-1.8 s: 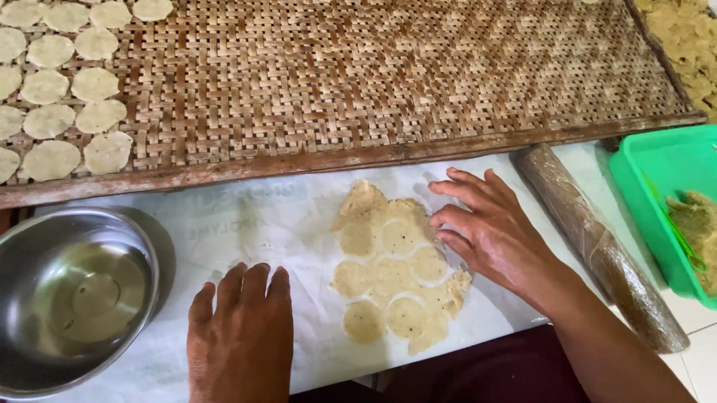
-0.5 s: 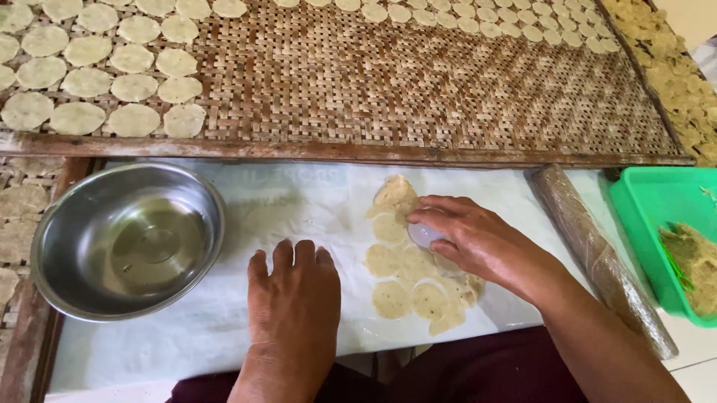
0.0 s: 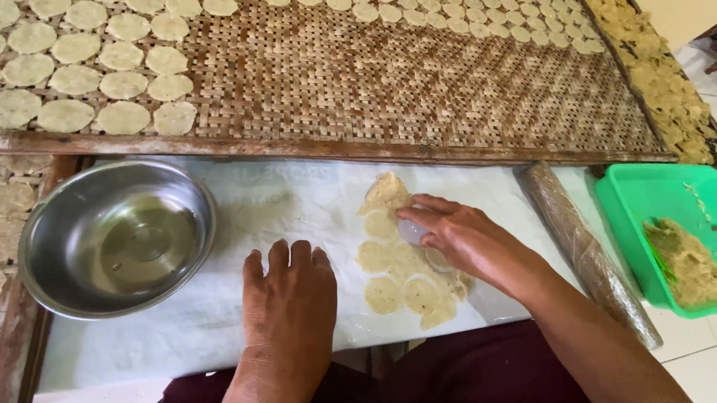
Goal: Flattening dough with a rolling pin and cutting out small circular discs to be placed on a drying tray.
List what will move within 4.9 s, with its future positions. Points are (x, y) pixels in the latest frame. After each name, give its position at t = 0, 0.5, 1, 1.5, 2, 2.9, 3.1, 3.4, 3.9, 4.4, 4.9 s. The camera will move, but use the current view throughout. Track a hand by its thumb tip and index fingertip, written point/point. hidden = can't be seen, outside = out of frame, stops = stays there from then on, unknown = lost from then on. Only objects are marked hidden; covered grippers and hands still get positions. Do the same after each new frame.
small translucent plastic cutter cup: (413, 229) (429, 228) (492, 227) hidden hidden hidden hidden hidden (506, 235) stops
left hand: (308, 292)/(315, 259) (310, 294)/(317, 273) (308, 303)/(320, 268) (311, 301)/(323, 266) (308, 302)/(319, 275) (306, 306)/(315, 276) (296, 299)/(307, 270) (291, 304)/(303, 276) (294, 307)/(305, 282) stops
right hand: (426, 244)/(398, 213) (429, 244)/(412, 208) (472, 231)/(462, 209) (451, 233)/(451, 219) (464, 218)/(447, 206) (402, 188)/(403, 181) (414, 195)/(399, 175) (429, 192)/(396, 179) (438, 263)/(397, 251) (454, 250)/(423, 239) (473, 251)/(446, 247)

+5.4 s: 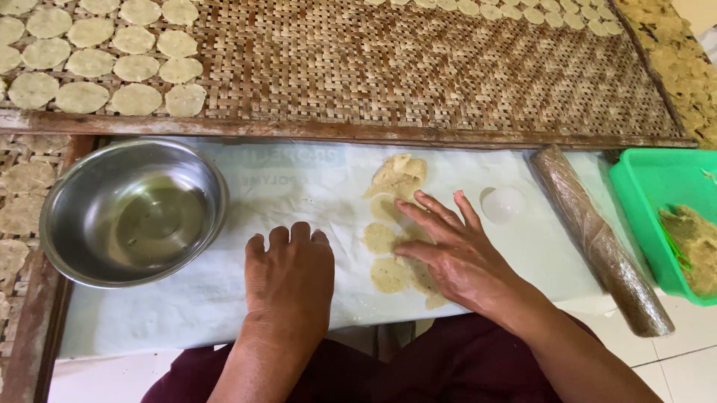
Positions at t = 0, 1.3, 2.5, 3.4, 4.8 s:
right hand: (431, 262)/(402, 256) (479, 286)/(460, 287) (425, 297)/(417, 273) (478, 297)/(470, 284) (510, 280)/(485, 257)

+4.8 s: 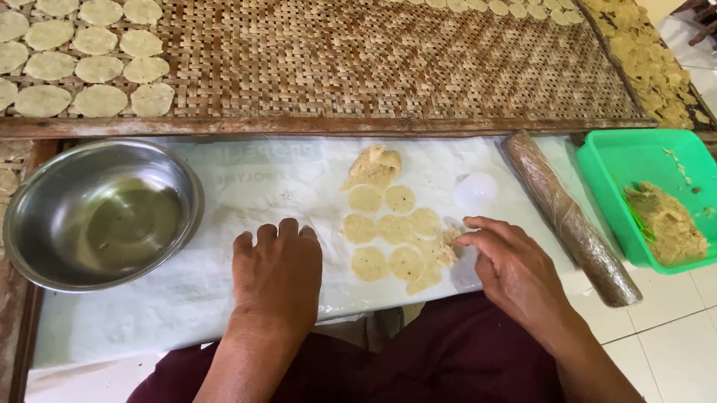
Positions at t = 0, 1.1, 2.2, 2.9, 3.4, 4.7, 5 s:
small ragged dough scrap: (448, 247) (447, 244) (448, 251) (453, 247) (448, 241) (470, 242) (467, 243)
right hand: (488, 261)/(463, 240) (421, 297)/(422, 268) (474, 258)/(460, 243) (462, 262)/(468, 234) (468, 260)/(449, 230) (488, 235)/(487, 209) (478, 247)/(484, 231)

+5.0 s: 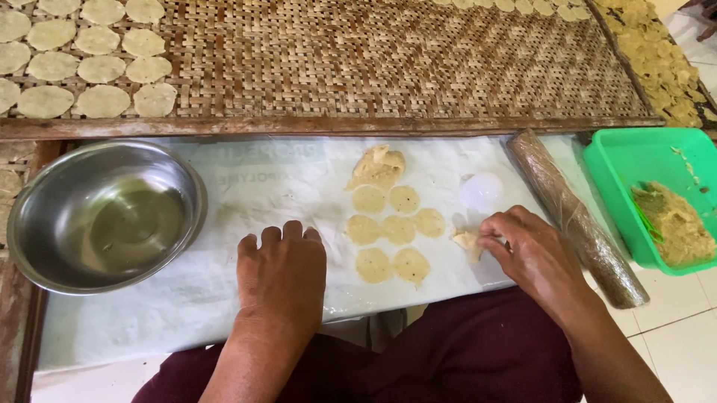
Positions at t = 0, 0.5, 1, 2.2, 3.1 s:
small ragged dough scrap: (467, 243) (464, 234) (402, 160) (390, 152) (390, 152)
right hand: (479, 248)/(485, 231) (464, 249)/(462, 222) (425, 152)/(418, 142) (421, 263)/(415, 237) (412, 279)/(407, 250)

